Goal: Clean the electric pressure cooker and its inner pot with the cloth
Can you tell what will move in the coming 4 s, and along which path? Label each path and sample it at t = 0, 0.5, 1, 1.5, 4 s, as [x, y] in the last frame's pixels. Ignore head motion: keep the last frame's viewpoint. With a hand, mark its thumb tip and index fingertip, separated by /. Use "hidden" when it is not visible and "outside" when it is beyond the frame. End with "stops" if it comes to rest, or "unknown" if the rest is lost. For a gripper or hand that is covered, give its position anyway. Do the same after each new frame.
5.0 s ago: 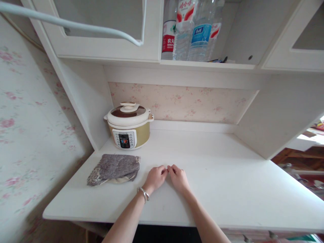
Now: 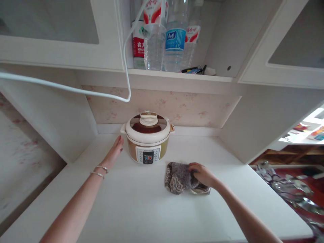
left hand: [123, 139]/[123, 135] [131, 134]/[133, 130] [133, 134]/[134, 131] [131, 126]/[132, 124] unknown
right hand: [196, 174]/[188, 171] [173, 135]/[171, 132] [174, 132]/[173, 134] [153, 113]/[154, 111] [148, 110]/[152, 110]

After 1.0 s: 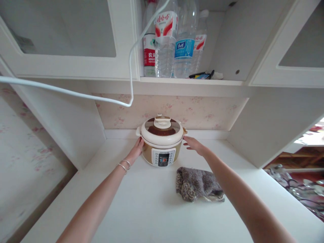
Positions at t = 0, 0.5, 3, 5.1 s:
left hand: [143, 139]/[143, 136] [140, 130]/[141, 129] unknown
right hand: [183, 136]/[181, 137] [162, 118]/[163, 116] [156, 115]/[159, 115] unknown

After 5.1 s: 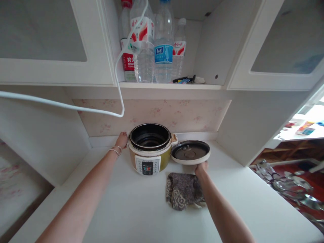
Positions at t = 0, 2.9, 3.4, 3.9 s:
gold inner pot with black interior: [150, 138] hidden [95, 185] [98, 183]
gray patterned cloth: [185, 191] [189, 177] [143, 175] [85, 173]

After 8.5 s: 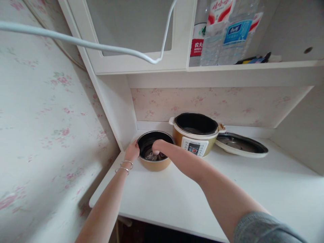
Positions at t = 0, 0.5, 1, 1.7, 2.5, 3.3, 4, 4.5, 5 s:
gold inner pot with black interior: [156, 151] [155, 151] [156, 151] [156, 151] [155, 151] [148, 146] [149, 145] [151, 142] [151, 146]
gray patterned cloth: [153, 156] [149, 140] [166, 151] [154, 155] [152, 132] [165, 145] [167, 145] stops
left hand: [137, 144]/[139, 141] [137, 144]/[139, 141] [138, 144]/[140, 140] [138, 144]/[139, 141] [137, 146]/[137, 142] [146, 154]/[146, 156] [142, 150]/[145, 148] [161, 150]/[160, 151] [143, 153]/[143, 153]
right hand: [149, 152]/[148, 151] [146, 138]/[145, 137] [158, 151]/[157, 152] [156, 154]/[156, 154] [158, 130]/[155, 127] [168, 157]/[170, 143] [170, 155]/[173, 140] stops

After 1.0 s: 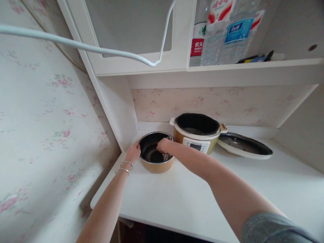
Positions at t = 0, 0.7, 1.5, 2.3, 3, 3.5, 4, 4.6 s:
gold inner pot with black interior: [156, 152] [157, 152] [156, 152] [149, 147] [150, 146] stops
gray patterned cloth: [167, 152] [155, 156] [153, 132] [165, 146] [168, 146] [167, 149] stops
left hand: [139, 145]/[140, 141] [139, 145]/[140, 142] [137, 147]/[138, 143] [146, 155]/[147, 157] [143, 151]/[146, 149] [162, 151]/[161, 152] [143, 154]/[144, 154] [160, 151]/[163, 147]
right hand: [159, 152]/[157, 153] [157, 156]/[156, 155] [159, 131]/[156, 128] [169, 158]/[170, 144] [171, 156]/[173, 141] [171, 159]/[173, 144] [173, 158]/[174, 143] [174, 158]/[174, 144]

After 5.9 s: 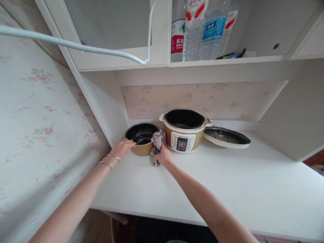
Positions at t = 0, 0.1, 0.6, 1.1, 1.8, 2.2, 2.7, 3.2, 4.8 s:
gray patterned cloth: [157, 144] [156, 146] [158, 143] [154, 144] [151, 145] [154, 145] [155, 144] [149, 147] [158, 154]
left hand: [135, 145]/[138, 146] [142, 146]/[144, 146] [132, 144]/[134, 141] [145, 141]/[148, 139] [145, 143]/[147, 143] [130, 142]/[132, 141] [144, 143]/[148, 137] [135, 142]/[137, 143] [161, 147]/[159, 143]
right hand: [159, 154]/[162, 140] [158, 154]/[161, 141] [161, 151]/[162, 139] [155, 153]/[159, 140] [154, 155]/[157, 141] [158, 152]/[160, 139] [158, 152]/[160, 139] [152, 156]/[154, 142] [164, 164]/[157, 147]

